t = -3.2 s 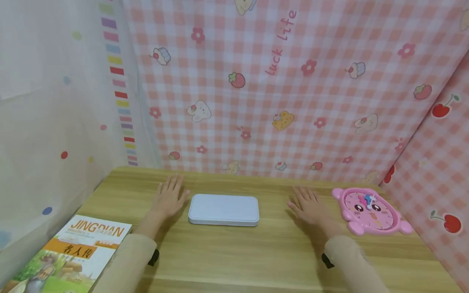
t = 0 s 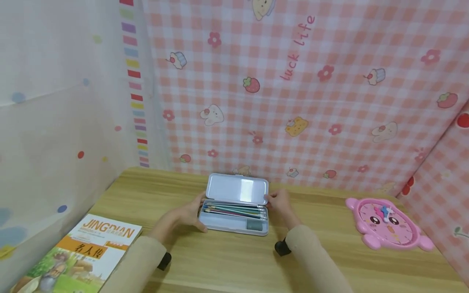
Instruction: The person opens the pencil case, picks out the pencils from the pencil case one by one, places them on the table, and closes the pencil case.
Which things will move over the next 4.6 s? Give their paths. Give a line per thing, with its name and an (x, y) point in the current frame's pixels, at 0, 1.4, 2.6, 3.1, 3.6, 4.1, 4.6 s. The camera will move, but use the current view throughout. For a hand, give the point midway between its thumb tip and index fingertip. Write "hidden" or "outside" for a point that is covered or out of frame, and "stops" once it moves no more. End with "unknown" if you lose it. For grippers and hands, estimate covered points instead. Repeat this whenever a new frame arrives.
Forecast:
black pencil: hidden (233, 206) (268, 202) (299, 201) stops
right hand: (261, 194) (252, 203) (287, 201) (310, 198) (312, 202) (310, 205) (300, 199)

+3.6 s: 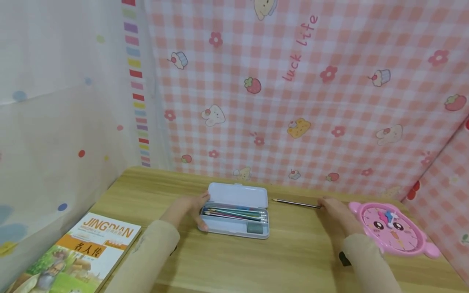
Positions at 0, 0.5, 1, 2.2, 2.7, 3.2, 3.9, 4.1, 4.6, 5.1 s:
green pencil: hidden hidden hidden (235, 207) (253, 204) (286, 200) (296, 204) (297, 205) stops
right hand: (314, 205) (311, 207) (301, 202) (249, 209) (271, 204) (301, 201) (309, 205) (308, 205) (307, 205) (295, 203)

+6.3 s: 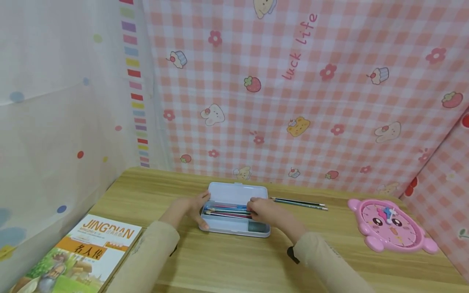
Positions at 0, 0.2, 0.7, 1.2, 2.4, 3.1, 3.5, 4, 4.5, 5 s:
green pencil: (234, 210) (235, 209) (264, 203) (295, 206) (298, 205) stops
green pencil: hidden hidden hidden hidden hidden hidden hidden (234, 211) (245, 203) (271, 201)
right hand: (249, 212) (251, 210) (274, 204) (305, 205) (305, 206) (275, 203) (256, 209) (251, 211) (263, 204) (288, 203)

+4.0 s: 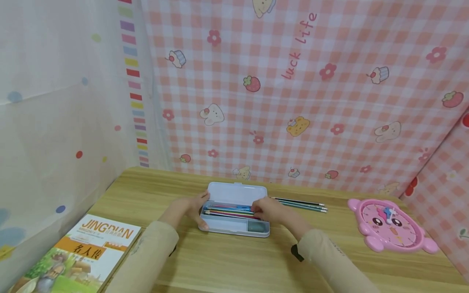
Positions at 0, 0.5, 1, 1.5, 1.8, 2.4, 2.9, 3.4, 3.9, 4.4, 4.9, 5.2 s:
green pencil: (234, 211) (244, 203) (270, 201) (296, 205) (299, 208) stops
yellow pencil: hidden hidden hidden hidden hidden hidden hidden hidden (231, 212) (233, 211) (243, 204) (260, 201)
right hand: (251, 211) (262, 204) (288, 203) (310, 208) (313, 211) (313, 210) (304, 208) (270, 207) (254, 212) (253, 213) (264, 203) (280, 202)

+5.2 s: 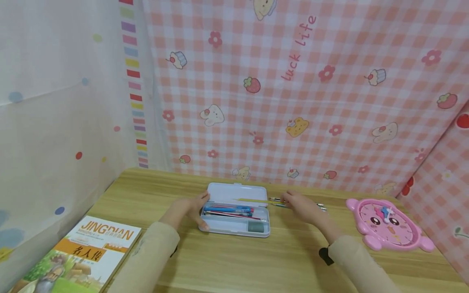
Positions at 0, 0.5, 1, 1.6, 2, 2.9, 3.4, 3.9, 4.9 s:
yellow pencil: (260, 201) (292, 205) (300, 208) stops
dark striped pencil: hidden hidden (234, 216) (234, 216) (234, 216) (234, 214) (233, 215) (252, 210) (298, 209)
right hand: (280, 202) (306, 205) (315, 211) (313, 209) (298, 207) (249, 216) (250, 216) (267, 209) (313, 210)

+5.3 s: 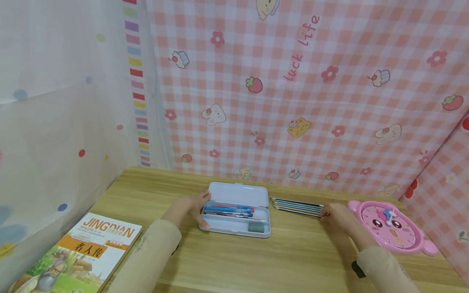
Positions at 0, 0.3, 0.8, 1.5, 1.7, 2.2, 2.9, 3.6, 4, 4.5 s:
red striped pencil: (234, 216) (234, 216) (234, 216) (234, 216) (234, 216) (238, 212) (282, 206) (302, 214) stops
right hand: (315, 216) (315, 215) (311, 213) (254, 213) (252, 217) (256, 212) (298, 210) (318, 217) (318, 217) (307, 215)

